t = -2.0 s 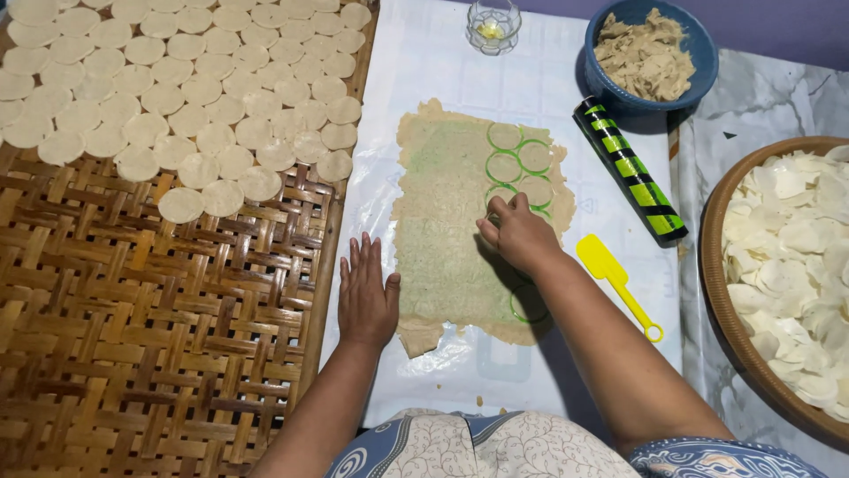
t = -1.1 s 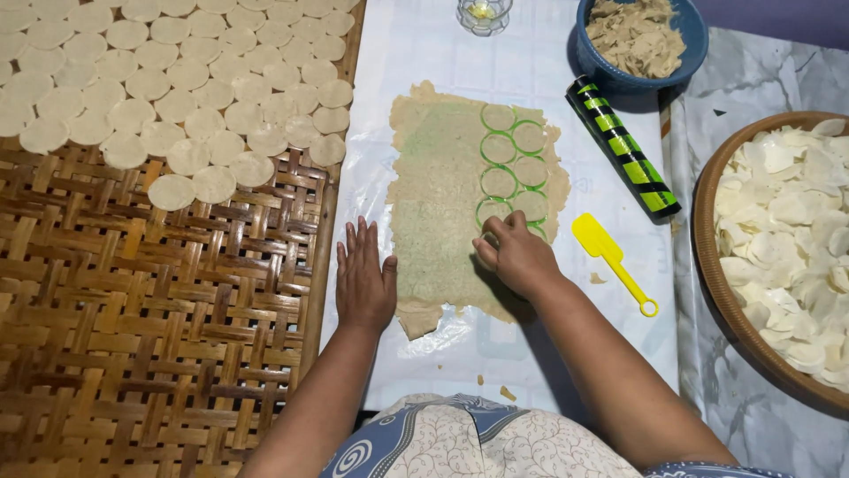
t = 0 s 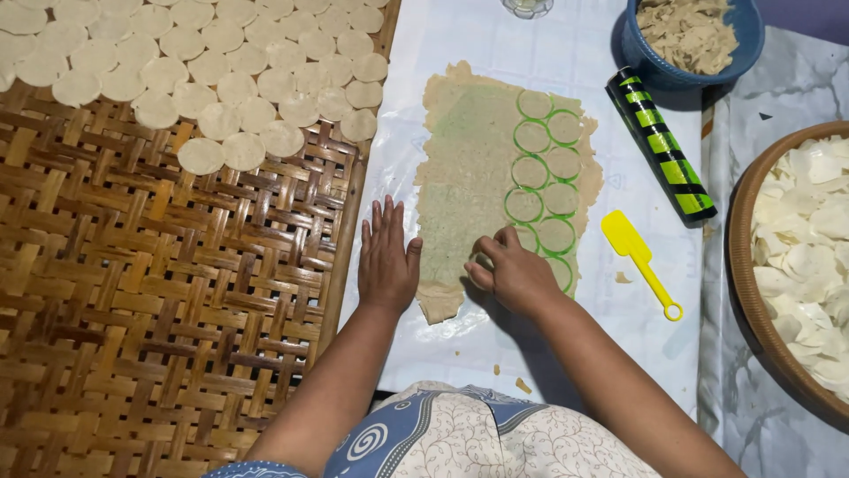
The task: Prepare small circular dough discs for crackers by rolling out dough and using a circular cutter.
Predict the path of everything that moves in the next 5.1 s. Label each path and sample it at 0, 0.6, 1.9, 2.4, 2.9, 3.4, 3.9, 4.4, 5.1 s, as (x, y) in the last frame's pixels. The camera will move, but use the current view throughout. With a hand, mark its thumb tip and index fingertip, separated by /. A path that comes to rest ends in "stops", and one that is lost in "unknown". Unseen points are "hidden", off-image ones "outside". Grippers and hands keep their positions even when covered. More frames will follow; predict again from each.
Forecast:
translucent round cutter: (483, 270) (481, 267) (497, 189) (488, 187) (490, 187) (489, 149) (485, 145) (494, 110) (496, 109)
right hand: (470, 265)/(480, 256) (469, 266)/(477, 258) (490, 176)/(494, 167) (473, 186)/(482, 181) (479, 171)/(485, 167) (477, 139)/(487, 137) (473, 143)/(480, 137) (480, 105)/(488, 102) (481, 90)/(488, 89)

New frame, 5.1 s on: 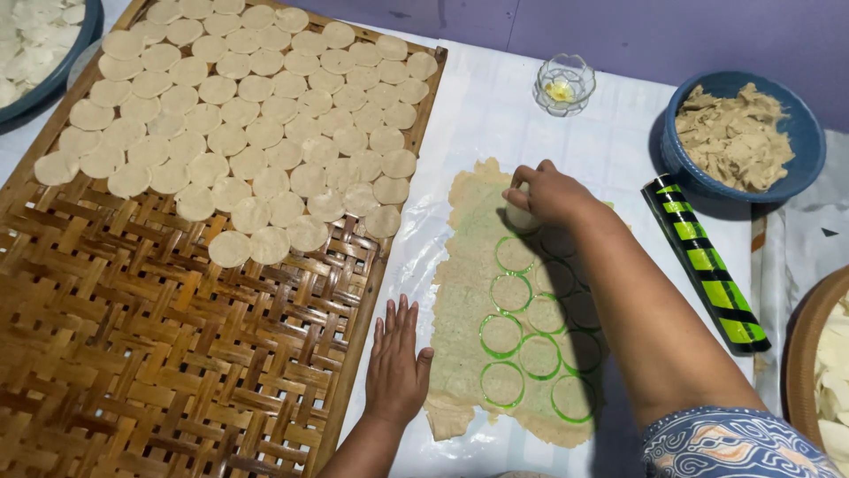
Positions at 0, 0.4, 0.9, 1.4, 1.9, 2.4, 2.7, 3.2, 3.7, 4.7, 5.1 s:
translucent round cutter: (523, 208) (483, 184) (484, 186) (480, 226) (476, 221) (482, 251) (471, 257) (470, 260) (465, 303) (461, 338) (454, 346)
right hand: (507, 193)/(516, 187) (470, 184)/(480, 175) (471, 182)/(480, 174) (468, 215)/(476, 210) (463, 227)/(470, 217) (473, 235)/(479, 228) (457, 256)/(468, 250) (458, 257)/(467, 251) (454, 300)/(458, 289) (452, 332)/(454, 316) (441, 352)/(449, 341)

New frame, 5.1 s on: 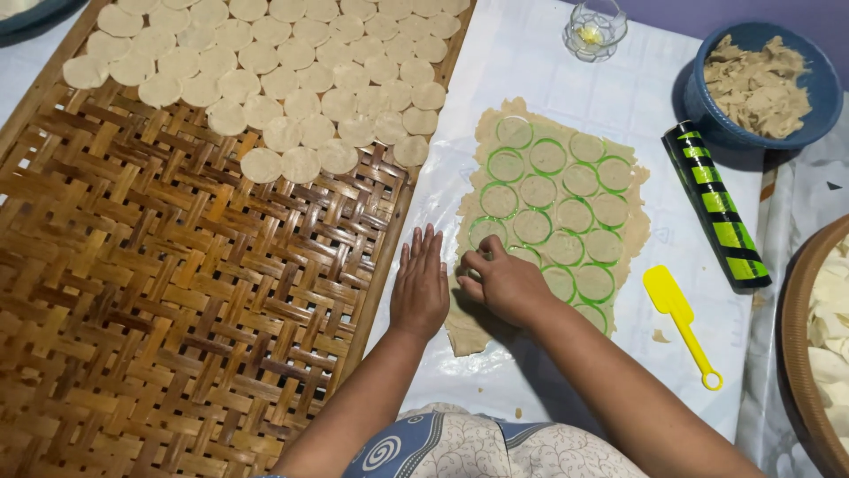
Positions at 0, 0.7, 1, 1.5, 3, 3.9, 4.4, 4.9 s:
translucent round cutter: (472, 279) (521, 296) (644, 369) hidden (730, 360) hidden hidden hidden
yellow plastic spatula: (681, 320) (681, 320) (681, 320) (701, 307) (700, 248) stops
bunch of dough trimmings: hidden hidden hidden hidden (638, 216) (654, 153) (636, 131) (582, 131)
right hand: (463, 279)/(470, 272) (519, 284)/(521, 274) (641, 359)/(664, 351) (704, 320)/(735, 307) (633, 226)/(645, 221) (659, 153)/(657, 151) (632, 136)/(636, 132) (579, 134)/(583, 126)

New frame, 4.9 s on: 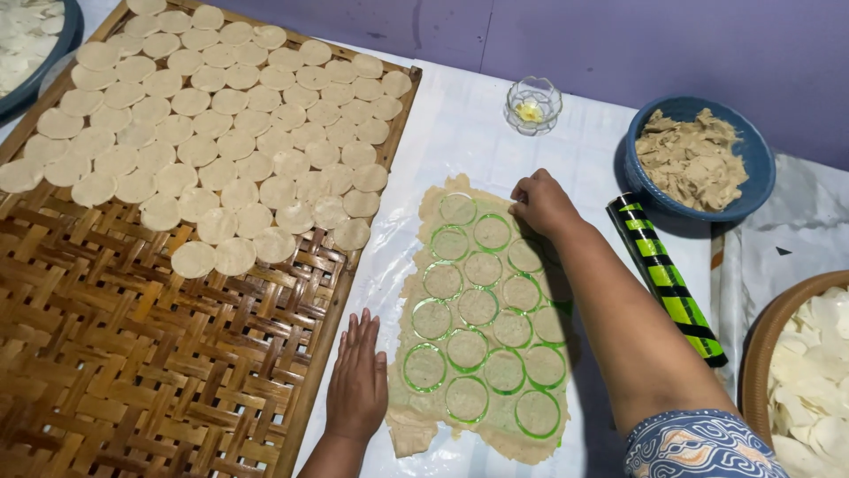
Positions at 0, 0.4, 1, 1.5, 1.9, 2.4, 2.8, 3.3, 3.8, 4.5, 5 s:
bunch of dough trimmings: (517, 207) (511, 203) (503, 187) (485, 186) (455, 184) (422, 215) (411, 246) (404, 264) (389, 289) (410, 341) (398, 423)
left hand: (379, 355)/(375, 319) (379, 356)/(372, 319) (380, 354)/(371, 317) (381, 354)/(373, 318) (382, 354)/(373, 315) (382, 351)/(372, 314) (382, 352)/(370, 316) (377, 352)/(371, 318) (371, 354)/(366, 320) (364, 356)/(361, 321) (362, 357)/(360, 322)
right hand: (515, 210)/(518, 201) (515, 209)/(515, 201) (509, 187)/(503, 172) (490, 179)/(492, 181) (463, 183)/(464, 175) (425, 218)/(425, 206) (419, 259)/(417, 242) (412, 278)/(415, 256) (388, 305)/(397, 287) (412, 359)/(425, 329) (400, 442)/(407, 413)

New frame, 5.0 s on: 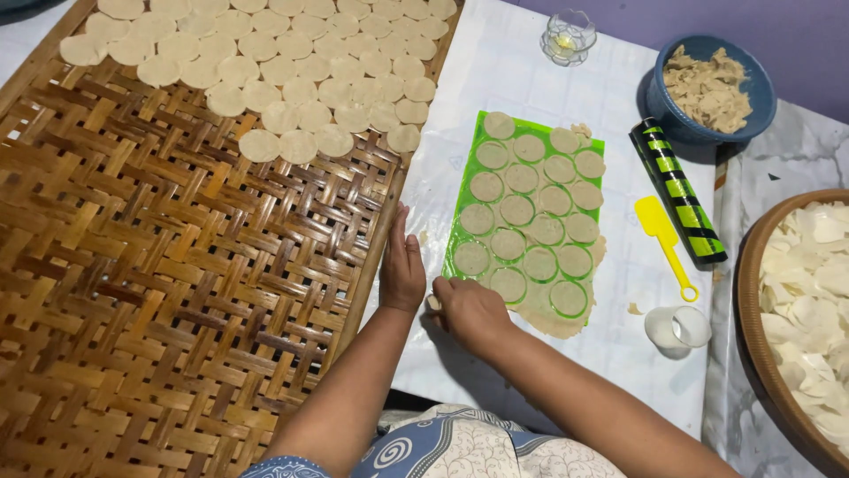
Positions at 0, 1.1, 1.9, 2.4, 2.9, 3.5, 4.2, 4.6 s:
bunch of dough trimmings: (435, 304) (521, 315) (534, 317) (555, 337) (591, 321) (610, 269) (618, 233) hidden
right hand: (438, 320)/(444, 296) (506, 332)/(538, 314) (522, 307)/(542, 306) (554, 340)/(548, 335) (579, 326)/(598, 316) (603, 273)/(613, 269) (629, 238)/(628, 225) (606, 144)/(611, 141)

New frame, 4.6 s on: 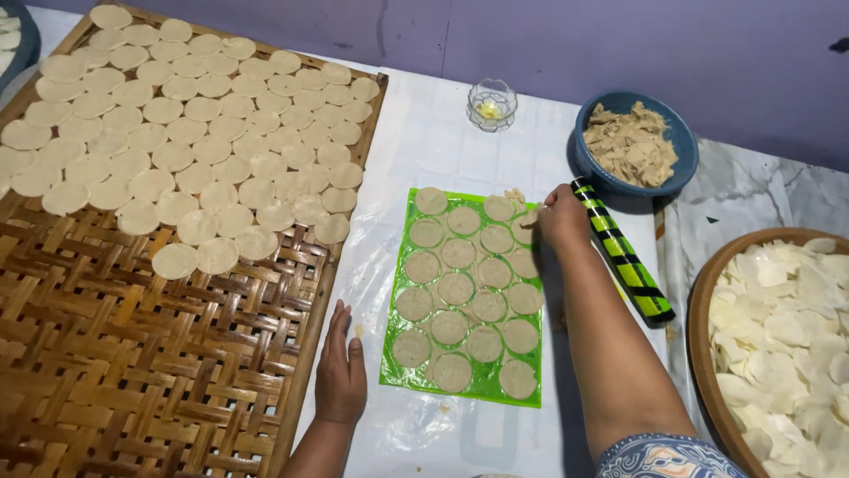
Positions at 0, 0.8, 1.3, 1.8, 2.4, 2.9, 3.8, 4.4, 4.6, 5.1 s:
small dough scrap: (529, 218) (510, 219) (477, 237) (488, 331) (491, 342) (585, 345) hidden hidden hidden hidden
right hand: (546, 211)/(550, 208) (512, 221)/(517, 221) (479, 238)/(484, 237) (498, 325)/(494, 322) (477, 346)/(481, 343) (583, 352)/(582, 342) (518, 267)/(523, 270) (531, 242)/(533, 246) (517, 248)/(523, 249) (527, 277)/(525, 280)

